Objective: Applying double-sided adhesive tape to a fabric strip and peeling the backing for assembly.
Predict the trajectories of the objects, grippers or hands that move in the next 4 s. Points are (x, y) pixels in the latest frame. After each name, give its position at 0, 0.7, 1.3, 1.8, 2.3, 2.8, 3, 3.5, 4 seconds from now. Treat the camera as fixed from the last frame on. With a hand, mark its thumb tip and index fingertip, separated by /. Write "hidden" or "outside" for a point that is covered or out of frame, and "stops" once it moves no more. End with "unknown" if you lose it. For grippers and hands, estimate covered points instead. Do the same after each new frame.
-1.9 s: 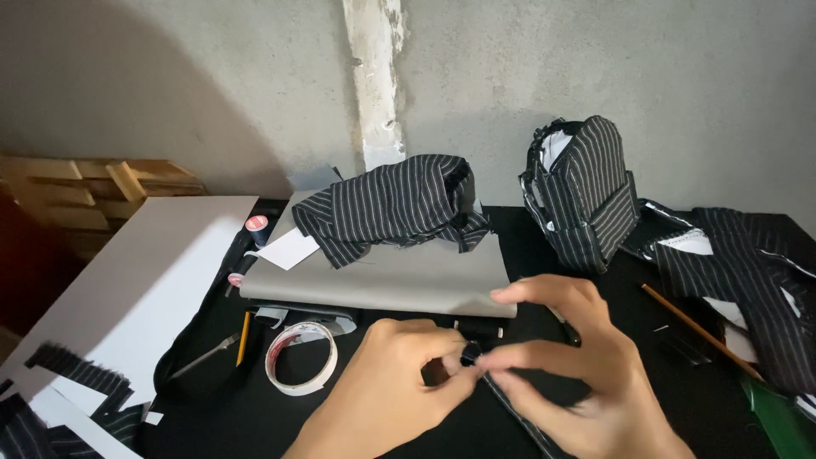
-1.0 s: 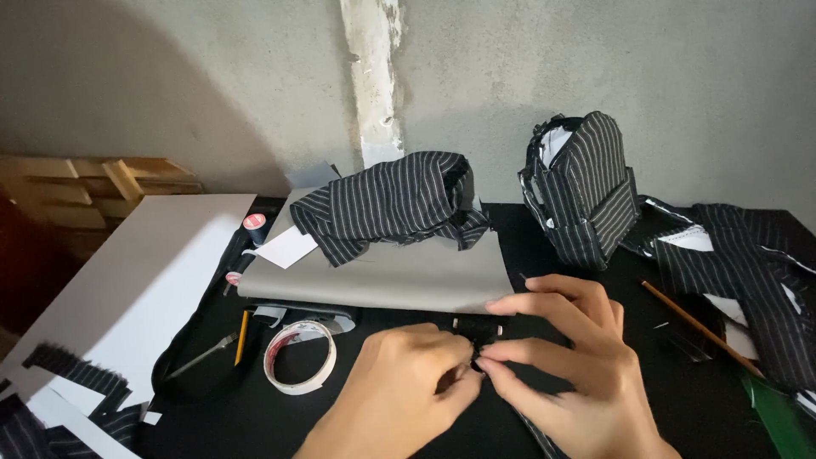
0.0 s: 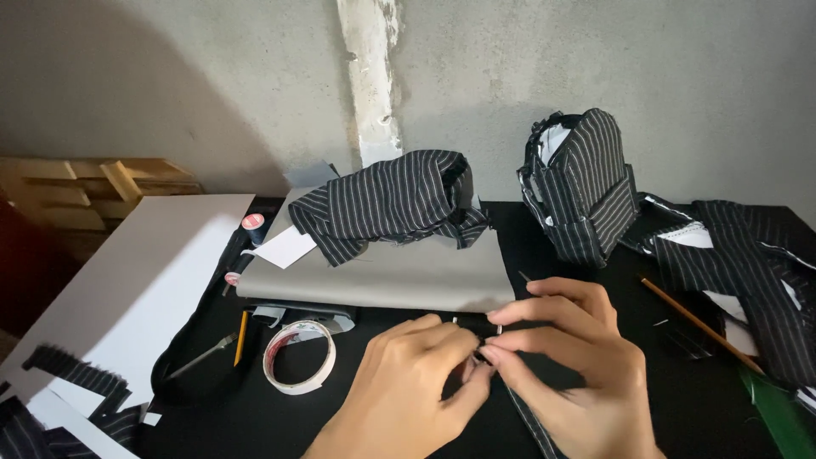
narrow black pinstriped fabric strip: (529, 423) (563, 401) (519, 380) (368, 344) (358, 399) (323, 400) (347, 402) stops
scissors with amber handles: (525, 277) (525, 277) (525, 277) (525, 277) (525, 277) (525, 277) (525, 277) (520, 317) (541, 323)
left hand: (479, 360)/(453, 379) (567, 434)/(531, 332) (524, 388)/(526, 334) (384, 356)/(382, 368) (371, 413)/(366, 416) (436, 445)/(440, 411) (439, 444)/(448, 412) (439, 401)/(455, 402) (479, 407)/(477, 405)
right hand: (491, 346)/(489, 350) (577, 295)/(585, 314) (574, 197)/(567, 204) (765, 173)/(763, 186) (715, 350)/(702, 336) (654, 415)/(644, 406) (614, 349)/(614, 332) (581, 335)/(586, 321) (575, 342)/(579, 323)

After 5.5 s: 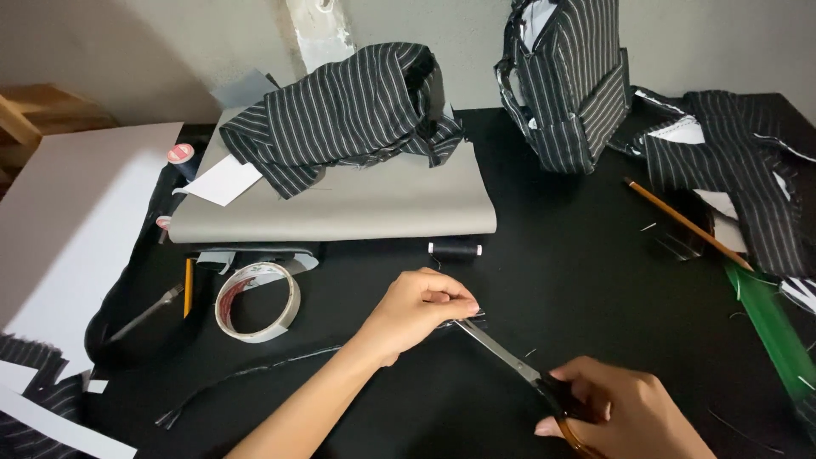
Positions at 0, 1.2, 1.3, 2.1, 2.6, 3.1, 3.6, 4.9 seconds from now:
scissors with amber handles: (535, 380) (540, 374) (540, 374) (576, 389) (659, 310) (616, 262) stops
left hand: (477, 308)/(478, 306) (471, 301)/(471, 304) (471, 301)/(472, 305) (474, 288)/(475, 291) (432, 294)/(430, 297) (459, 299)/(454, 299) (438, 313)/(445, 297) (435, 301)/(441, 312)
right hand: (543, 427)/(550, 382) (548, 419)/(554, 379) (548, 419)/(555, 378) (600, 430)/(589, 395) (680, 344)/(670, 304) (573, 309)/(583, 234) (458, 308)/(455, 315) (446, 341)/(448, 351)

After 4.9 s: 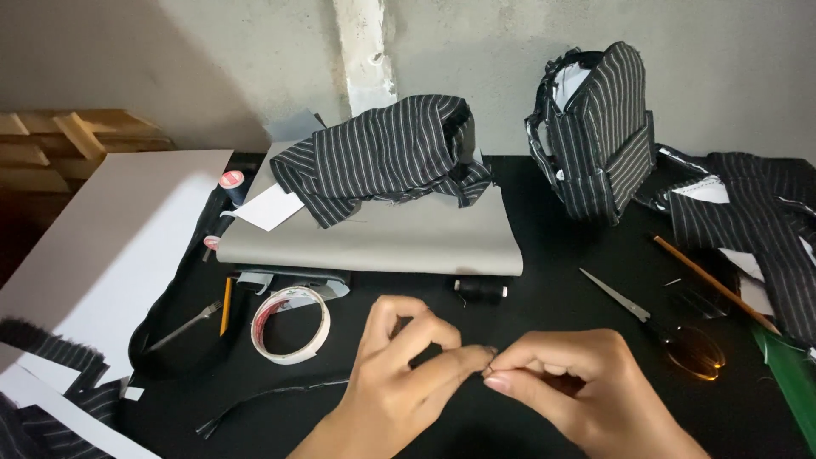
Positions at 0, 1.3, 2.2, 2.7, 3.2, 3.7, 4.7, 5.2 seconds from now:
narrow black pinstriped fabric strip: (339, 381) (339, 381) (339, 381) (339, 381) (339, 381) (339, 381) (358, 387) (401, 368)
left hand: (481, 344)/(486, 355) (461, 353)/(448, 376) (491, 373)/(461, 392) (468, 358)/(447, 358) (438, 334)/(403, 309) (408, 290)/(405, 290) (415, 341)/(427, 298) (409, 374)/(408, 359)
right hand: (486, 383)/(487, 393) (474, 379)/(475, 385) (488, 382)/(487, 389) (497, 366)/(492, 377) (519, 337)/(515, 344) (549, 314)/(543, 309) unknown

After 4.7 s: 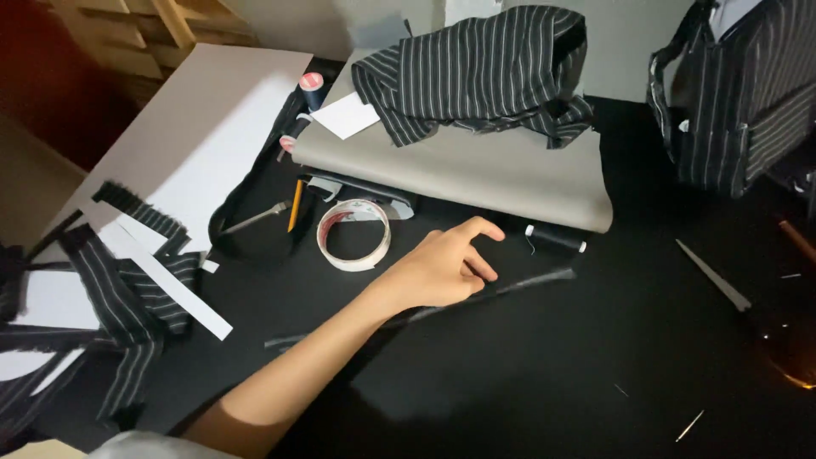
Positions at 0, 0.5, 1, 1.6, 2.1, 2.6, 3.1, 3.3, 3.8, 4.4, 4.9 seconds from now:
narrow black pinstriped fabric strip: (427, 312) (473, 305) (504, 247) (537, 321) (508, 346) (497, 348) (502, 342) stops
scissors with amber handles: (750, 310) (750, 310) (750, 310) (750, 310) (750, 310) (750, 310) (750, 310) (750, 310) outside (604, 456) (567, 426)
left hand: (484, 283)/(504, 242) (469, 314)/(470, 300) (524, 261)/(530, 252) (521, 320)/(513, 313) (517, 352)/(528, 337) (509, 349)/(499, 355) (496, 368)/(491, 361) (504, 370)/(497, 355) (514, 354)/(515, 340) (507, 334)/(500, 346) (513, 346)/(496, 354)

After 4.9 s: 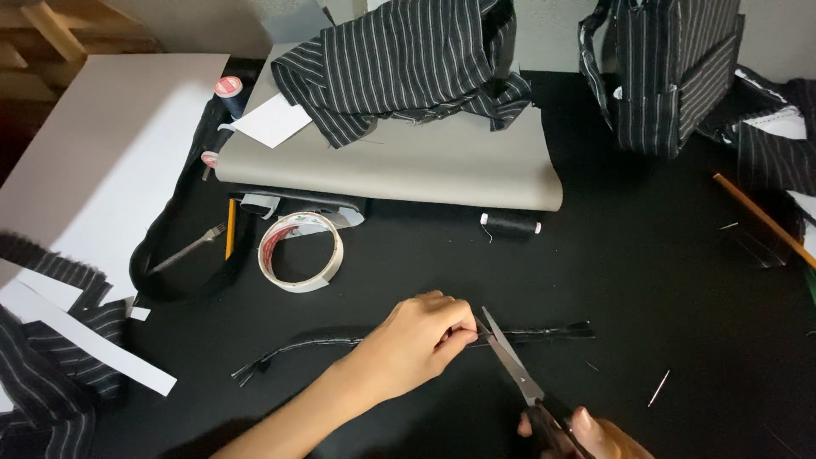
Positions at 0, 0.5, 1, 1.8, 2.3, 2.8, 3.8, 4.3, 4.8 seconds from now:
narrow black pinstriped fabric strip: (442, 339) (442, 339) (442, 339) (442, 339) (430, 338) (433, 345) (518, 370) (499, 311) (449, 244)
scissors with amber handles: (534, 399) (524, 394) (542, 387) (548, 418) (567, 412) (586, 407) (755, 327) stops
left hand: (472, 331)/(456, 343) (472, 334)/(457, 344) (464, 316)/(459, 321) (460, 331)/(443, 340) (445, 332)/(436, 336) (459, 348)/(457, 338) (489, 348)/(493, 358) (465, 332)/(465, 348) (371, 258)/(381, 266)
right hand: (581, 398)/(524, 432) (569, 395)/(514, 427) (587, 395)/(528, 414) (577, 423)/(529, 444) unknown

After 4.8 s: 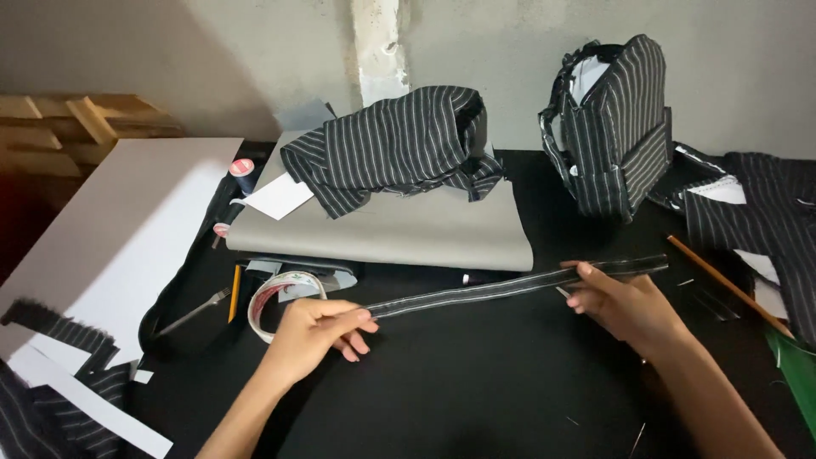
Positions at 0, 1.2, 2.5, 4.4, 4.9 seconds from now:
narrow black pinstriped fabric strip: (433, 300) (494, 356) (532, 355) (469, 291) (411, 255)
left hand: (368, 314)/(377, 322) (508, 376)/(507, 374) (523, 426)/(490, 440) (405, 366)/(411, 377) (267, 274)/(279, 272)
right hand: (585, 269)/(562, 266) (520, 293)/(520, 287) (604, 189)/(579, 193) (609, 133)/(594, 137) (590, 231)/(578, 212)

